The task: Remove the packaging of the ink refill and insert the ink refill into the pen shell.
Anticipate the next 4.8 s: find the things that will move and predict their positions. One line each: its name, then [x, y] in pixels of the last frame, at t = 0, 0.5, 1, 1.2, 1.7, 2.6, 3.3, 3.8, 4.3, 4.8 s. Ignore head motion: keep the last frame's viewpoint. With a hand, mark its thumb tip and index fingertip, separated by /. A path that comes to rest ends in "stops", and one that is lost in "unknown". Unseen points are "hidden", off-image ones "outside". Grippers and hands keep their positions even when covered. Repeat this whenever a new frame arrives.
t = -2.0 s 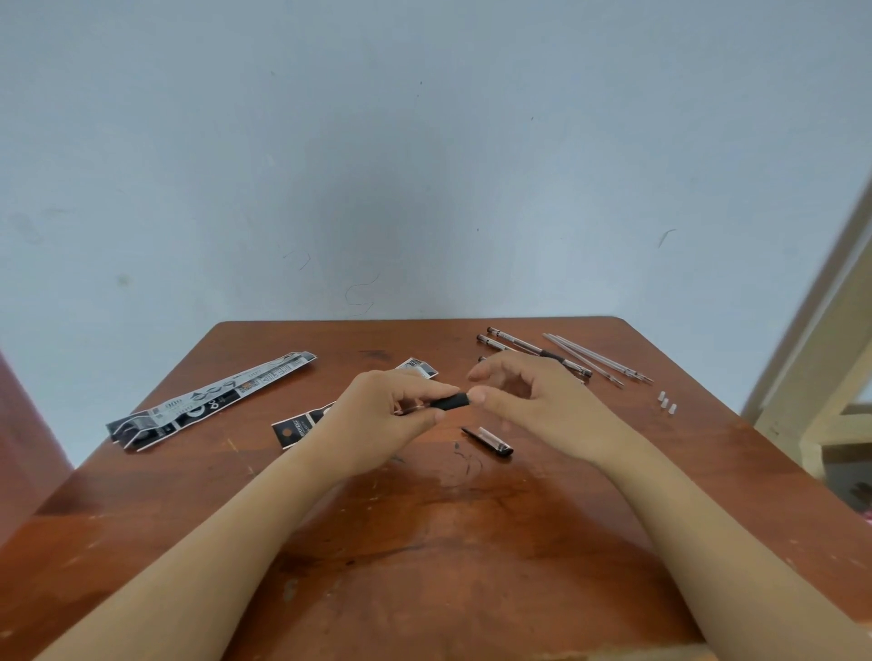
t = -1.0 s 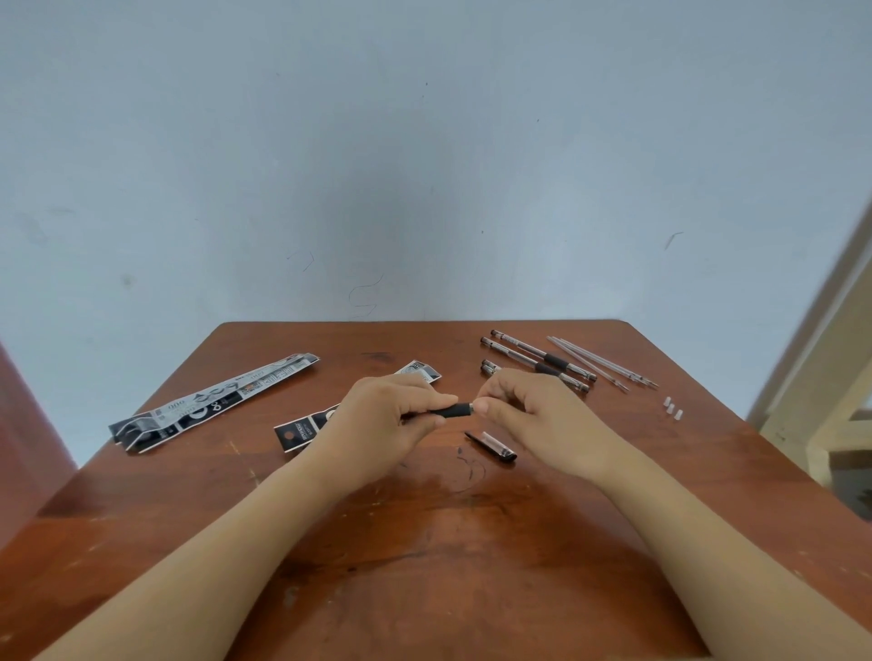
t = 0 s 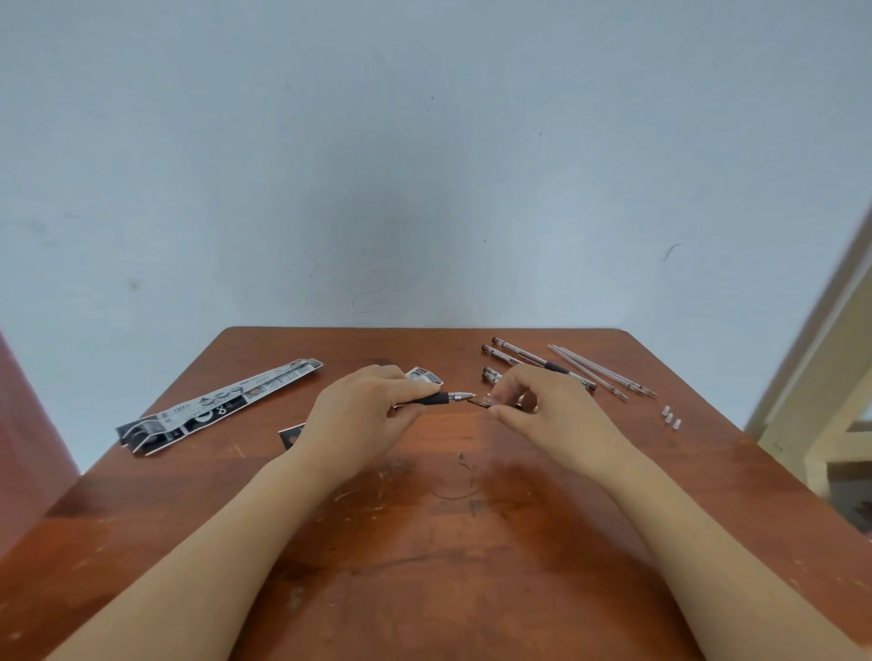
gel pen with black grip: [411, 401] [420, 418] [427, 425] [432, 430] [437, 428] [428, 415] [514, 340] [534, 376] stops
clear pen cap with black clip: [488, 403] [485, 418] [485, 422] [483, 428] [489, 425] [487, 428] hidden hidden hidden hidden
left hand: [423, 404]/[440, 383] [435, 417]/[456, 394] [440, 432]/[439, 429] [441, 433]/[439, 440] [446, 435]/[448, 435] [434, 429]/[442, 418] [453, 423]/[460, 400] [476, 470]/[478, 424] stops
right hand: [484, 402]/[487, 401] [473, 417]/[468, 406] [470, 423]/[462, 419] [467, 429]/[460, 424] [471, 425]/[461, 419] [462, 427]/[467, 423] [551, 363]/[556, 366] [562, 382]/[562, 383] [568, 380]/[566, 388] [552, 407]/[569, 422]

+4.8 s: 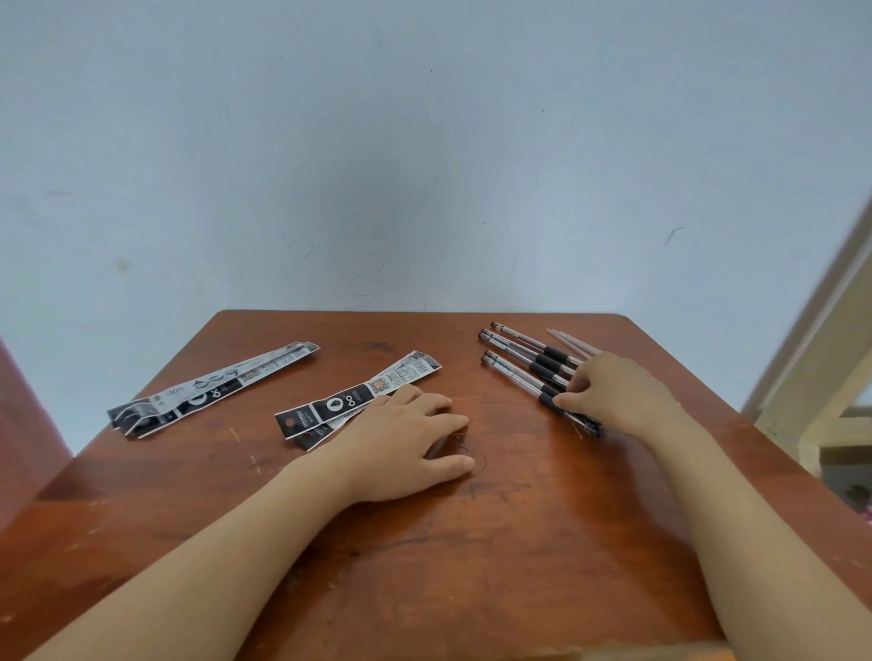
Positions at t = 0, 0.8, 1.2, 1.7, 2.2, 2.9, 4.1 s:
clear pen barrel with black grip: hidden [523, 376] [514, 355] [457, 382] [451, 397] [453, 400] [414, 378]
clear pen cap with black clip: hidden hidden hidden [521, 392] [507, 402] [509, 404] [500, 424]
left hand: [478, 455]/[480, 407] [477, 454]/[479, 408] [482, 450]/[478, 409] [432, 384]/[449, 370] [443, 392]/[448, 392] [444, 398]/[451, 402] [412, 378]/[427, 371]
right hand: [552, 391]/[569, 405] [539, 404]/[551, 410] [530, 383]/[538, 380] [484, 384]/[475, 384] [472, 398]/[464, 405] [470, 400]/[462, 414] [478, 416]/[465, 387]

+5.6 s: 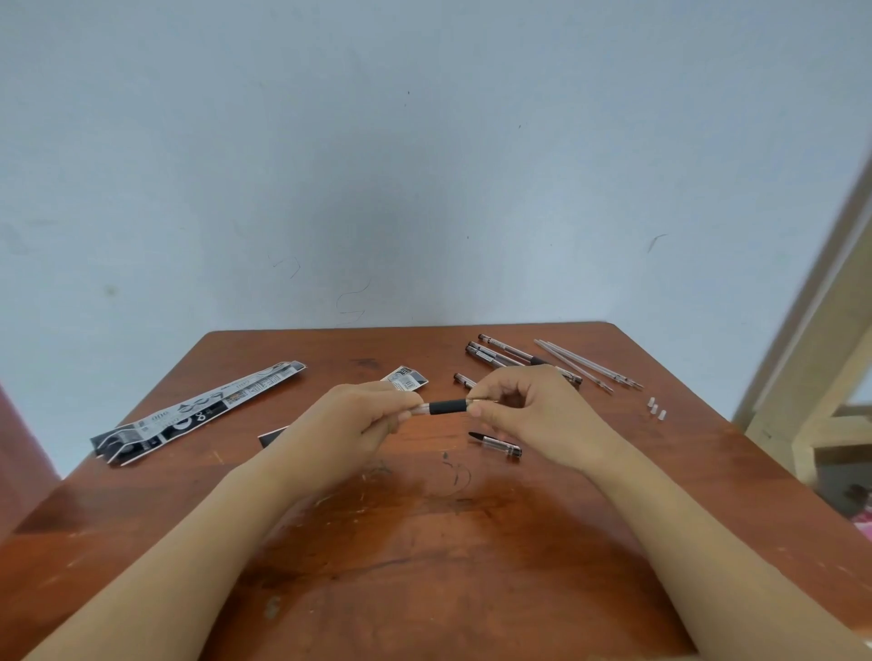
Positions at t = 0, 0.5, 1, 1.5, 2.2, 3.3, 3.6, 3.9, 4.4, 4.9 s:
clear pen barrel with black grip: [409, 410] [408, 402] [411, 405] [401, 399] [394, 396] [363, 367] [375, 376] [426, 440] [436, 459] [436, 460]
metal pen tip cone: [473, 405] [472, 395] [478, 399] [496, 380] [514, 427] [512, 435] stops
empty clear ink refill: hidden hidden hidden [465, 389] [462, 388] [469, 352] [556, 301] [601, 333] [585, 363] [584, 362]
left hand: [416, 403]/[430, 410] [413, 397]/[429, 392] [415, 399]/[433, 394] [408, 392]/[423, 386] [395, 390]/[414, 383] [365, 365]/[379, 358] [380, 373]/[390, 368] [430, 433]/[446, 434] [441, 453]/[465, 450] [443, 453]/[467, 447]
right hand: [460, 402]/[461, 407] [469, 385]/[470, 408] [468, 382]/[473, 417] [486, 383]/[488, 379] [513, 417]/[494, 417] [528, 341]/[525, 351] [616, 316]/[613, 329] [655, 336]/[641, 333] [623, 383]/[618, 384] [626, 387]/[623, 389]

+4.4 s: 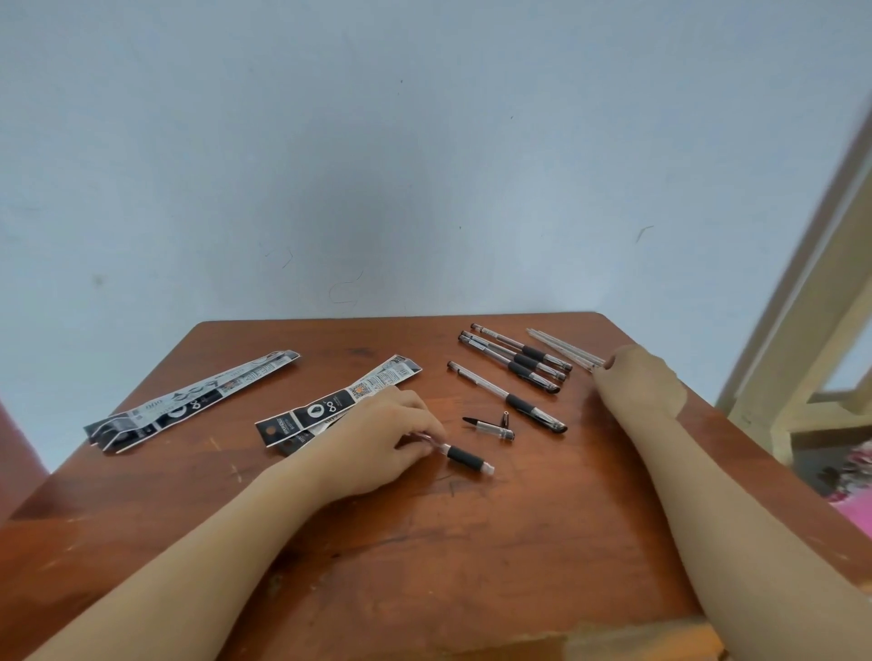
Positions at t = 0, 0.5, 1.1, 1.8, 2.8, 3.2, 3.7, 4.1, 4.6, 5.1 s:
black and white refill wrapper: [338, 401] [338, 401] [350, 394] [381, 359] [379, 369] [364, 369] [366, 373] [364, 377] [374, 386] [379, 376]
left hand: [436, 438]/[459, 435] [438, 437]/[461, 431] [355, 393]/[351, 376] [365, 350]/[371, 361] [362, 377]/[365, 378] [341, 365]/[353, 365] [351, 363]/[365, 364] [353, 365]/[369, 367] [370, 385]/[374, 397] [362, 380]/[377, 396]
right hand: [611, 370]/[606, 371] [614, 374]/[611, 375] [441, 390]/[434, 389] [457, 353]/[470, 305] [462, 370]/[478, 371] [465, 368]/[455, 372] [446, 386]/[443, 394] [444, 397]/[439, 391] [458, 384]/[456, 387] [487, 343]/[482, 351]

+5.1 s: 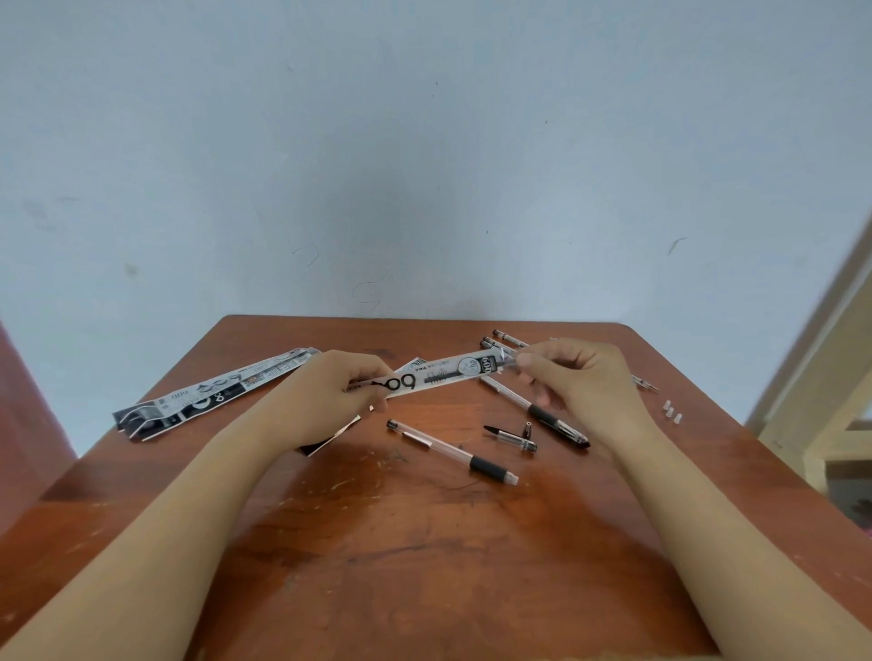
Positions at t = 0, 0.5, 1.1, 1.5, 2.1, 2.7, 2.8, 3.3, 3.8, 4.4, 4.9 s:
black and white refill wrapper: [406, 380] [352, 332] [257, 367] [230, 387] stops
black ink refill: [450, 372] [535, 317] [526, 332] [489, 360] [453, 379] [458, 383] [461, 385] [437, 390] [441, 393] [445, 384] [486, 397]
tiny white refill tip protector: hidden hidden hidden hidden hidden [514, 361] [520, 359] [652, 382] [672, 424] [678, 426] [685, 428]
left hand: [384, 382]/[399, 400] [332, 341]/[349, 353] [233, 383]/[244, 369] [353, 329]/[345, 305] [421, 371]/[444, 365] [438, 379]/[456, 404] [447, 383]/[471, 400] [420, 390]/[439, 403] [426, 394]/[445, 412] [435, 388]/[453, 403] [471, 407]/[469, 434]
right hand: [513, 352]/[509, 359] [590, 319]/[590, 333] [579, 327]/[584, 345] [540, 341]/[548, 365] [490, 359]/[498, 384] [511, 350]/[515, 374] [513, 348]/[518, 374] [666, 379]/[647, 395] [681, 428]/[690, 435] [584, 342]/[585, 374] [498, 379]/[480, 397]

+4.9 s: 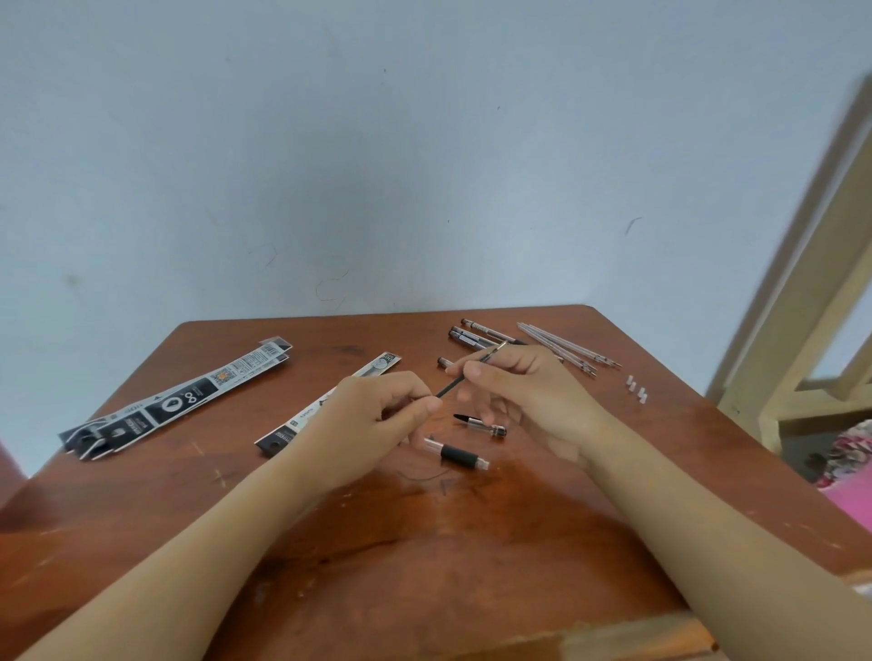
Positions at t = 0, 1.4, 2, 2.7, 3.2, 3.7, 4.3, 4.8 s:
clear pen barrel with black grip: [431, 446] [423, 400] [423, 394] [421, 398] [413, 383] [403, 375] [403, 379] [406, 382]
metal pen tip cone: [496, 415] [496, 415] [496, 415] [496, 415] [496, 415] [496, 417] [504, 344] [488, 355]
black ink refill: [451, 386] [537, 344] [532, 336] [534, 331] [473, 344] hidden hidden hidden
left hand: [438, 397]/[436, 424] [423, 396]/[437, 407] [422, 390]/[439, 402] [422, 392]/[438, 399] [412, 379]/[429, 383] [409, 378]/[416, 374] [411, 378]/[414, 370] [414, 384]/[419, 378]
right hand: [462, 367]/[446, 386] [566, 310]/[553, 313] [571, 307]/[558, 317] [573, 292]/[553, 305] [487, 346]/[478, 338] [480, 397]/[478, 396] [499, 346]/[495, 339] [481, 360]/[477, 350]

